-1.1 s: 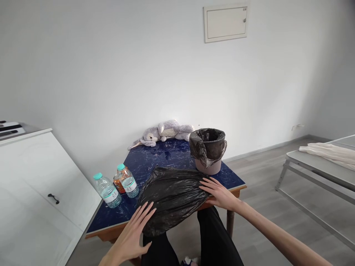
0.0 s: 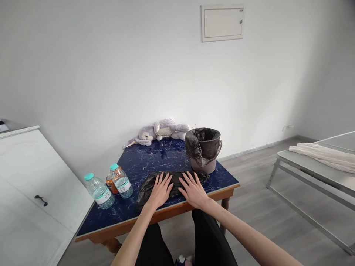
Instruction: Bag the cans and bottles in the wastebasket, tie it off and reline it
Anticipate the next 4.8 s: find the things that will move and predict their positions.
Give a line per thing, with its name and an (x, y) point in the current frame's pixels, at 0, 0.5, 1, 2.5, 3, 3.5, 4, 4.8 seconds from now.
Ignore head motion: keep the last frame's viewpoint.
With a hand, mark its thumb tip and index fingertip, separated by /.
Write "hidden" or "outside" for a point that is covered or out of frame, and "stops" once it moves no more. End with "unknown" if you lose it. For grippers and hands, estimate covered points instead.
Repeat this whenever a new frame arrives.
spare black trash bag: (174, 186) (168, 188) (168, 194) (201, 204) (197, 191) (197, 188) (196, 194) (204, 182)
left hand: (171, 187)/(172, 176) (152, 192)/(152, 184) (127, 206)/(128, 198) (191, 205)/(189, 197) (186, 190)/(180, 184) (183, 183)/(174, 172) (187, 209)/(186, 192) (199, 190)/(204, 179)
right hand: (182, 188)/(180, 179) (185, 188)/(184, 179) (150, 217)/(149, 215) (224, 196)/(219, 199) (212, 188)/(217, 184) (211, 209)/(197, 198) (208, 201)/(200, 195) (203, 187)/(200, 176)

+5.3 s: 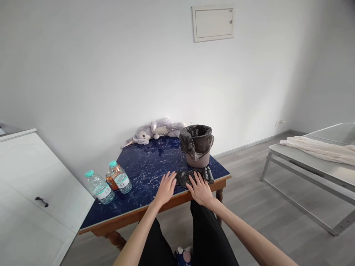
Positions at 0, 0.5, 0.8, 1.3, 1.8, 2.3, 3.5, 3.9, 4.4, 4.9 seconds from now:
spare black trash bag: (194, 177) (175, 171) (170, 161) (169, 150) (174, 148) stops
left hand: (175, 182)/(177, 174) (157, 184)/(157, 180) (157, 184)/(158, 180) (158, 186)/(159, 180) stops
right hand: (188, 185)/(189, 175) (176, 178)/(174, 171) (171, 168)/(170, 163) (165, 160)/(166, 155) (169, 157)/(174, 154) (167, 167)/(169, 161) (168, 180)/(167, 170) (180, 153)/(171, 145) (197, 144)/(207, 129) (198, 147)/(205, 134)

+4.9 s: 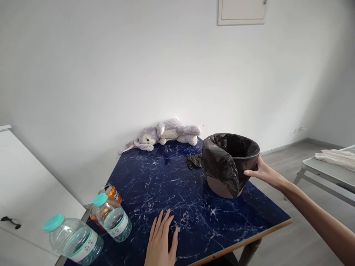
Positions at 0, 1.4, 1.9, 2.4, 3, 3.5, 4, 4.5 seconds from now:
gray wastebasket: (230, 168) (176, 181) stops
black bin liner: (230, 158) (174, 175) stops
clear bottle with teal cap: (114, 219) (114, 219) (120, 220) (156, 149) (161, 171) stops
clear bottle with teal cap: (75, 241) (75, 241) (75, 241) (75, 241) (75, 241) (79, 247) hidden hidden
left hand: (175, 231)/(176, 214) (113, 231)/(113, 221) (118, 211)/(118, 192) (160, 143)/(156, 129) (126, 175)/(120, 163) (65, 222)/(68, 218) unknown
right hand: (241, 168)/(246, 146) (210, 213)/(205, 196) (211, 212)/(205, 197) stops

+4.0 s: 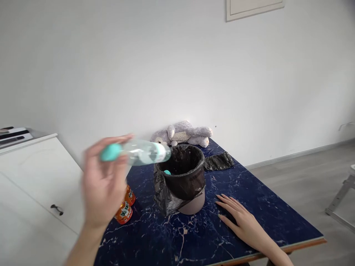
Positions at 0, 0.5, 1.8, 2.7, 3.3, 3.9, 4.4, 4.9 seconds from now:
orange soda can: (123, 213) (123, 213) hidden (179, 169) stops
orange soda can: (129, 197) (129, 197) (129, 197) (129, 197) (130, 195) (148, 146) (188, 163) (188, 163)

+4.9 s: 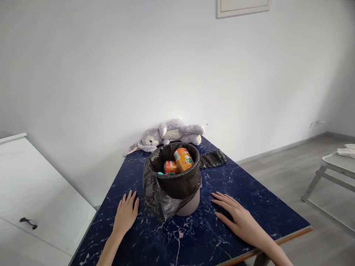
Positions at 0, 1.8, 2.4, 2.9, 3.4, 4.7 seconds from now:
black bin liner: (171, 180) (169, 181) (165, 168) (158, 185) (177, 206) (172, 177)
left hand: (138, 202)/(136, 193) (141, 181)/(152, 178) (126, 160)/(131, 158) (89, 175)/(96, 160) (122, 216)/(125, 206) (147, 176)/(150, 167)
right hand: (217, 213)/(210, 201) (203, 163)/(200, 167) (211, 145)/(213, 135) (246, 162)/(246, 146) (240, 173)/(232, 169) (203, 180)/(198, 169)

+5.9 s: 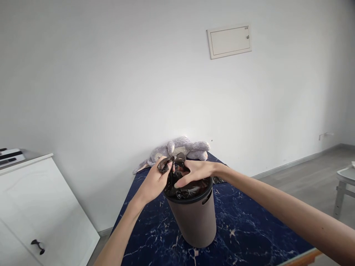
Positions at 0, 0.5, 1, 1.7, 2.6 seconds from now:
left hand: (175, 164)/(176, 168) (184, 173)/(175, 154) (174, 173)/(177, 171) (155, 170)/(154, 174) (160, 173)/(157, 176)

